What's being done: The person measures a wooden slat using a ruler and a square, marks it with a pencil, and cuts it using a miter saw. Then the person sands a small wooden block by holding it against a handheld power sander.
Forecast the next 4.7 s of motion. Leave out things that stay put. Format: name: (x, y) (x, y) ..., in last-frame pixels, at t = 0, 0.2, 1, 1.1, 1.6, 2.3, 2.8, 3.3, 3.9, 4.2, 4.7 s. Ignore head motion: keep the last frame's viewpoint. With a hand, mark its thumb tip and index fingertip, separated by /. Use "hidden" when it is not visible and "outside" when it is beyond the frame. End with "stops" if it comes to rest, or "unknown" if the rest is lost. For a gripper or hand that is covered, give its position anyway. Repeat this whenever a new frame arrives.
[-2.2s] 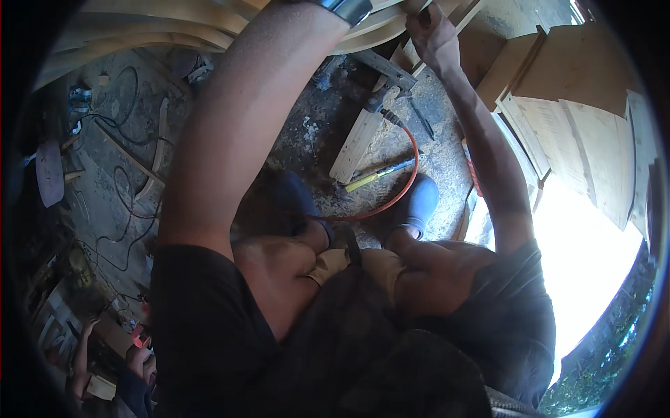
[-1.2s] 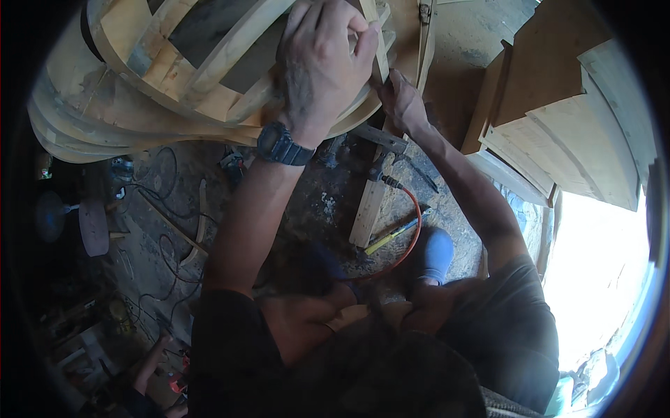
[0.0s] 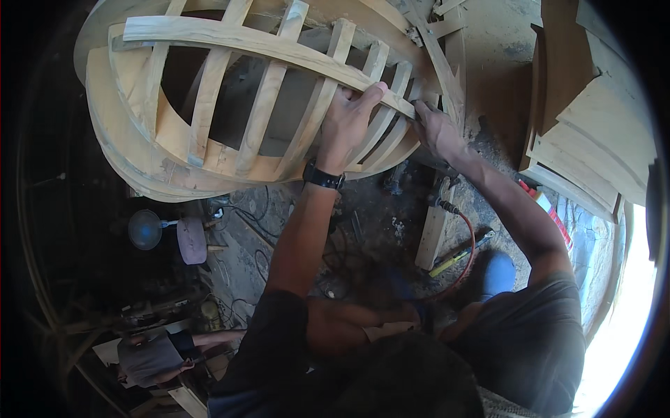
curved wooden slat: (274, 48) (271, 60) (404, 105) (411, 112) (413, 112) (415, 112) (412, 112) (404, 104) (403, 96) (418, 103) (416, 110)
left hand: (383, 86)/(371, 82) (376, 88)/(363, 84) (375, 86)/(379, 72) (377, 96)/(385, 82) (387, 74)/(372, 56) (386, 80)/(365, 56) (388, 80)/(366, 53) (397, 107)/(372, 78) (411, 96)/(406, 78) (413, 102)/(413, 85) (410, 96)/(413, 91)
right hand: (414, 119)/(414, 110) (411, 120)/(412, 111) (416, 120)/(422, 114) (421, 120)/(429, 115) (445, 112)/(445, 104) (428, 116)/(433, 110) (425, 118)/(432, 115) (422, 116)/(431, 109) (415, 117)/(426, 109) (426, 120)/(428, 112) (426, 119)/(422, 108)

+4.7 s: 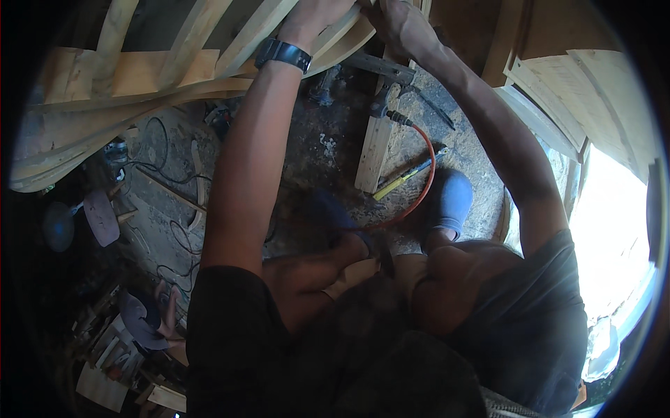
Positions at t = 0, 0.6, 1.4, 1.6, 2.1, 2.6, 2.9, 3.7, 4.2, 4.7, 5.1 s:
curved wooden slat: (365, 3) hidden hidden (372, 3) (373, 2) (370, 0) outside outside outside outside outside
pneumatic nail gun with orange hose: (357, 83) (357, 83) (357, 83) (357, 83) (357, 83) (357, 83) (356, 81) (378, 83) (400, 88) (403, 129) (403, 132)
left hand: outside outside outside outside outside outside outside outside (358, 0)/outside outside outside
right hand: (373, 18)/(369, 6) (373, 16)/(376, 7) (378, 5)/(381, 11) (391, 4)/(396, 8) (360, 77)/(363, 70) (353, 106)/(346, 97) (346, 102)/(340, 85) (377, 112)/(382, 74) (404, 109)/(415, 82) (397, 155)/(389, 124) outside

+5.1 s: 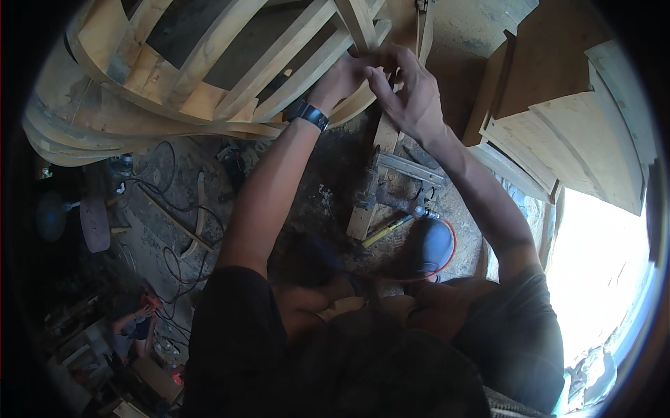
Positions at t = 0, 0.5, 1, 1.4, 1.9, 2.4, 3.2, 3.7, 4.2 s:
curved wooden slat: (357, 23) (357, 8) (371, 45) (381, 77) (382, 80) (382, 79) (384, 72) (385, 79) (385, 70)
left hand: (374, 68)/(382, 62) (370, 70)/(374, 49) (370, 63)/(373, 41) (369, 60)/(373, 37) (369, 62)/(373, 36) (371, 62)/(374, 35) (391, 51)/(382, 27) (394, 52)/(390, 39) (380, 57)/(384, 51)
right hand: (367, 73)/(382, 55) (350, 33)/(375, 30) (353, 32)/(376, 27) (356, 30)/(379, 26) (356, 30)/(380, 24) (354, 29)/(378, 23) (385, 44)/(399, 24) (391, 202)/(394, 172) (392, 200)/(389, 178)

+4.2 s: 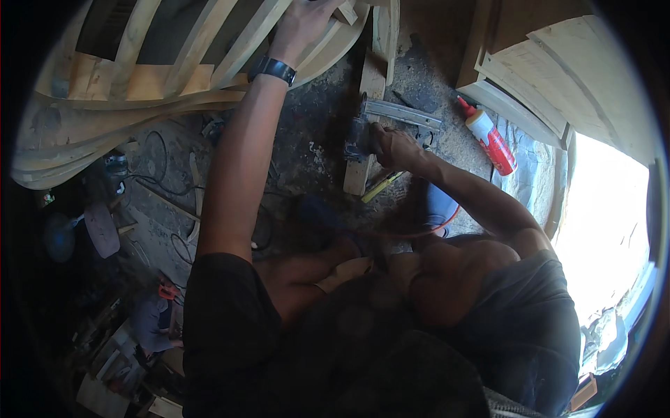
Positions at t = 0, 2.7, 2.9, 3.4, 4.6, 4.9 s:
curved wooden slat: (345, 11) outside outside hidden hidden hidden
pneumatic nail gun with orange hose: (379, 129) (319, 114) stops
metal try square: (274, 172) (274, 172) (274, 172) hidden (439, 68) (411, 61)
right hand: (381, 149)/(375, 126) (300, 161)/(288, 146) (276, 162)/(269, 148) (262, 167)/(261, 153) (465, 75)/(458, 64) (428, 58)/(421, 57)

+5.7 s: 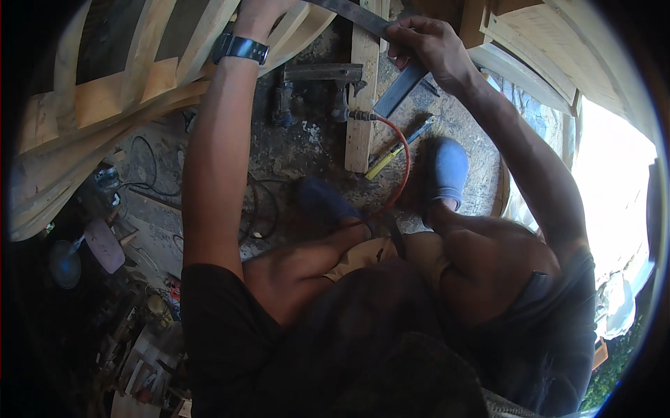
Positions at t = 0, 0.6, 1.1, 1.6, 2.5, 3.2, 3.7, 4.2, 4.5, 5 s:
metal try square: (379, 31) (408, 47) (406, 66) (385, 68) (382, 67) (392, 55) (386, 60) (360, 55) (348, 52) (341, 51)
right hand: (392, 35)/(391, 38) (381, 15)/(383, 2) (376, 13)/outside (373, 13)/outside (360, 7)/(360, 2) (374, 1)/outside outside outside outside outside

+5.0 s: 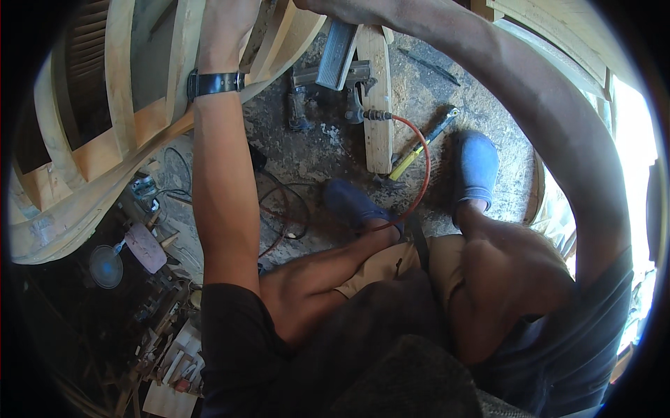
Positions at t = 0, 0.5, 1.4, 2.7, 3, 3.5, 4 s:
metal try square: (337, 52) (340, 50) (353, 42) (351, 24) (354, 22) (351, 44) (347, 43)

